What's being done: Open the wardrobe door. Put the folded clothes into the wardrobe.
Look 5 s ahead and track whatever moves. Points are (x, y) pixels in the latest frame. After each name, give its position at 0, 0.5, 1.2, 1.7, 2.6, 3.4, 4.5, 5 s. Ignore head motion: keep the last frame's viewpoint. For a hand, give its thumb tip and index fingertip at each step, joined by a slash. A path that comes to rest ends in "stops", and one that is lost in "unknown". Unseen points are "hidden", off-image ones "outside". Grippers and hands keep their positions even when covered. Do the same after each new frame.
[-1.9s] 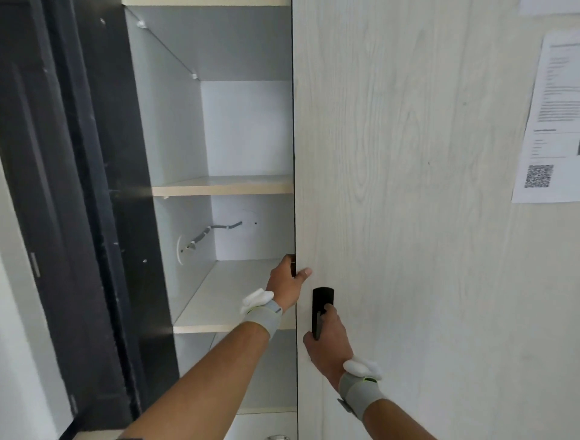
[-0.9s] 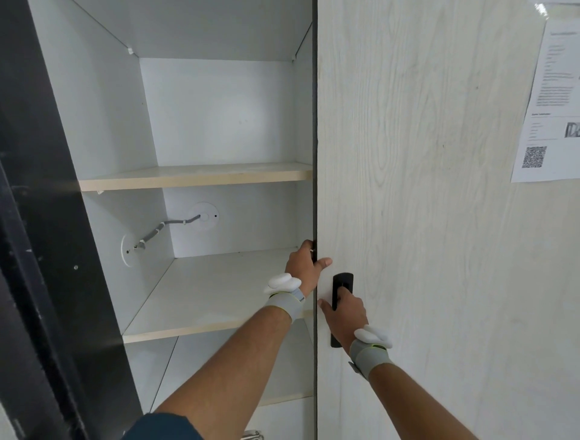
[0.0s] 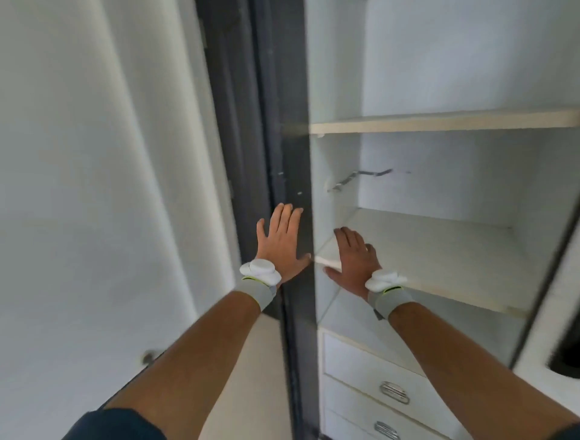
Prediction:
left hand: (310, 252)/(298, 207) (119, 369)/(55, 311) unknown
right hand: (326, 267)/(338, 229) (146, 350)/(148, 284) unknown

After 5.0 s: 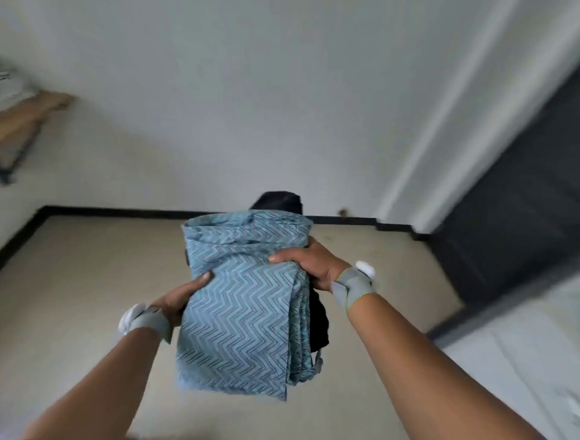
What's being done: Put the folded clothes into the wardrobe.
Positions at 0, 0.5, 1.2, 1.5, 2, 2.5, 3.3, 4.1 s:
folded clothes stack with teal zigzag top: (249, 298) outside outside outside outside outside outside hidden
left hand: (212, 290)/(229, 289) outside outside outside outside outside outside (317, 170)/(309, 68)
right hand: (270, 263)/(266, 250) outside outside outside outside outside outside (316, 168)/(318, 110)

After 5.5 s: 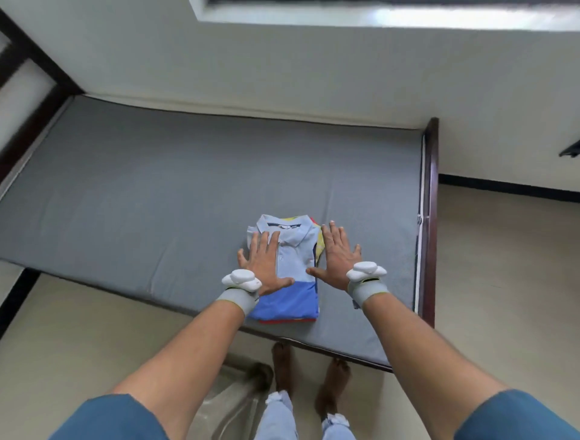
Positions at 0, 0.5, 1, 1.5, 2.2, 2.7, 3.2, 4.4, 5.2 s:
folded shirt stack with blue polo on top: (286, 268) (285, 264) (284, 266) (308, 253) outside hidden hidden hidden hidden
left hand: (295, 280)/(275, 231) (288, 279)/(277, 249) (277, 264)/(267, 259) (303, 251)/(301, 243) outside unknown
right hand: (306, 270)/(326, 227) (291, 278)/(308, 254) (288, 265)/(303, 264) (313, 258)/(323, 252) outside unknown

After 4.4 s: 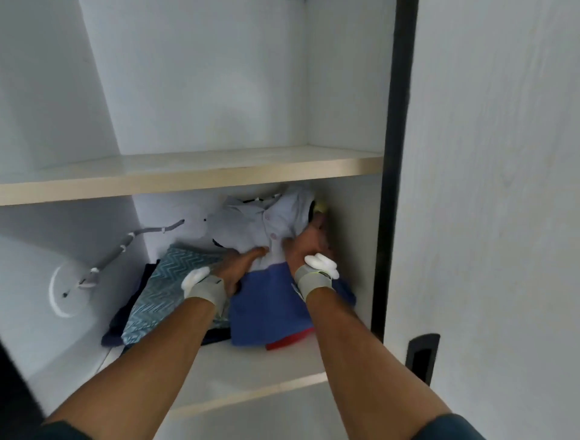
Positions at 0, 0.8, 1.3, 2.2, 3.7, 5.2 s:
light wood sliding wardrobe door: (494, 220) (494, 220) (494, 220) (556, 265) (347, 261) (240, 257)
folded shirt stack with blue polo on top: (272, 268) (286, 279) (283, 276) (328, 311) hidden hidden
left hand: (269, 254)/(256, 254) (277, 277)/(266, 256) (271, 295)/(267, 281) (370, 373)/(408, 320) (190, 439)/(177, 391) outside/(31, 432)
right hand: (285, 240)/(312, 218) (272, 282)/(281, 263) (276, 304)/(282, 284) (402, 375)/(406, 358) outside outside

